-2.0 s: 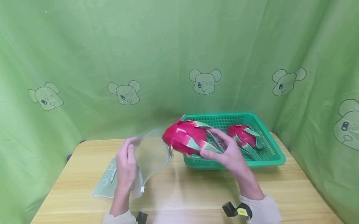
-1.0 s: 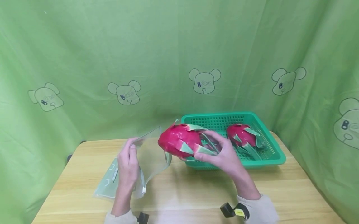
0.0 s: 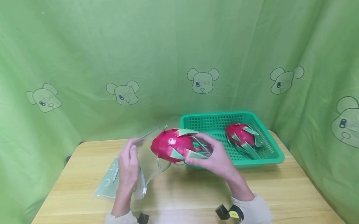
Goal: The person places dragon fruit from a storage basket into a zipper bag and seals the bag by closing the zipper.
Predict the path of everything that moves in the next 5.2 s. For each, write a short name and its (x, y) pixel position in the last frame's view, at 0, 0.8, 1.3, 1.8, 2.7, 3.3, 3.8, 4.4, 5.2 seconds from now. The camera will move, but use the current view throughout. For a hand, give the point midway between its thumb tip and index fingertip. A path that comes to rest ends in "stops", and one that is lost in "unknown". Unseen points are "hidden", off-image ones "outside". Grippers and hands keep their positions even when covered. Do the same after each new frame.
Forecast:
clear plastic zipper bag: (140, 164) (141, 165) (141, 165) (141, 166) (141, 170) stops
red dragon fruit: (174, 146) (171, 149) (170, 151) (169, 153) (168, 155) (168, 157) (167, 159) (166, 164) (166, 169)
left hand: (148, 141) (149, 142) (150, 142) (150, 142) (155, 143) (156, 143) (156, 143) (160, 145) (163, 146)
right hand: (197, 146) (192, 149) (191, 151) (188, 153) (185, 154) (184, 156) (182, 159) (179, 163) (177, 170)

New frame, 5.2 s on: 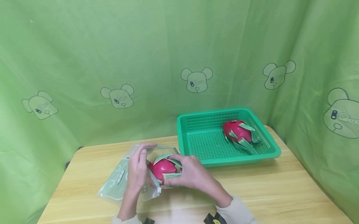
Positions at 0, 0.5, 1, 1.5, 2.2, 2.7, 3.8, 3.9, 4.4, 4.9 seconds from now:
clear plastic zipper bag: (139, 174) (139, 174) (140, 173) (141, 173) (142, 171) (143, 170) (144, 169) (145, 169) (148, 166) (142, 162)
red dragon fruit: (164, 169) (163, 171) (163, 170) (159, 170) (158, 170) (157, 173) (152, 174) (151, 174) (147, 171) (142, 171)
left hand: (160, 147) (162, 147) (163, 147) (162, 147) (158, 146) (154, 145) (145, 143) (144, 143) (141, 139) (131, 131)
right hand: (175, 169) (176, 169) (176, 166) (173, 164) (173, 167) (186, 162) (185, 166) (185, 164) (183, 158) (181, 153)

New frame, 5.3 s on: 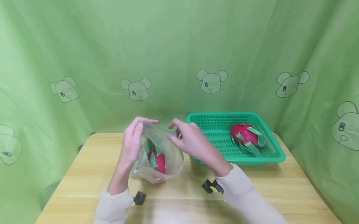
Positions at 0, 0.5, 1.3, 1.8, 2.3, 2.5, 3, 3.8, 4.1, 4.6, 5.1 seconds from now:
clear plastic zipper bag: (158, 153) (153, 150) (153, 148) (154, 143) (155, 140) (157, 142) (158, 140) stops
left hand: (157, 121) (151, 130) (132, 134) (131, 123) (140, 123) (145, 127) (148, 116) (150, 118) (148, 122) (152, 119) (156, 120)
right hand: (178, 135) (179, 129) (189, 119) (192, 112) (188, 112) (188, 114) (193, 115) (193, 115) (195, 115) (192, 117) (191, 118)

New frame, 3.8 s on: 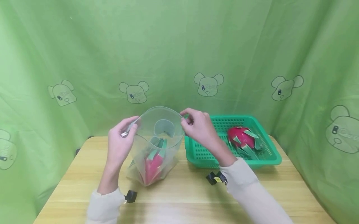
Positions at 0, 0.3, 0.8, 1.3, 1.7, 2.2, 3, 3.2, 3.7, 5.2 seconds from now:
red dragon fruit: (242, 139) (242, 139) (242, 139) (242, 139) (242, 139) (242, 139) (242, 139) (242, 139) (242, 139) (235, 138)
left hand: (147, 121) (145, 125) (149, 122) (153, 123) (152, 121) (155, 119) (157, 120) stops
right hand: (190, 118) (192, 118) (188, 120) (188, 121) (189, 121) (195, 120) (216, 116) (224, 113) (236, 114) (245, 136)

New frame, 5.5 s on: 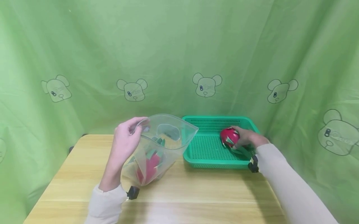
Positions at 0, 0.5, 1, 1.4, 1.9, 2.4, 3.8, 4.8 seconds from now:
red dragon fruit: (231, 138) (231, 138) (231, 137) (231, 136) (233, 135) (232, 135) (230, 126) (231, 115)
right hand: (240, 136) (239, 136) (241, 135) (243, 134) (247, 131) (246, 132) (248, 126) (254, 120)

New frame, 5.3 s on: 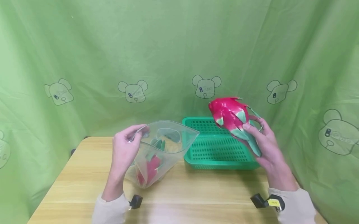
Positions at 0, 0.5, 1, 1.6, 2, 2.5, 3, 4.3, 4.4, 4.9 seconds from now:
clear plastic zipper bag: (160, 152) (160, 152) (164, 154) (161, 156) (159, 158) (158, 162) (156, 164) (155, 163) (155, 164) (159, 162)
red dragon fruit: (230, 115) (225, 117) (216, 122) (206, 129) (195, 133) (187, 139) (182, 143) (182, 143) (181, 144) (182, 134)
left hand: (155, 129) (154, 129) (158, 134) (158, 136) (159, 136) (160, 136) (159, 136) (160, 137) (160, 138) (161, 140)
right hand: (254, 121) (250, 122) (242, 127) (233, 132) (225, 135) (213, 139) (205, 143) (201, 145) (200, 146) (197, 138)

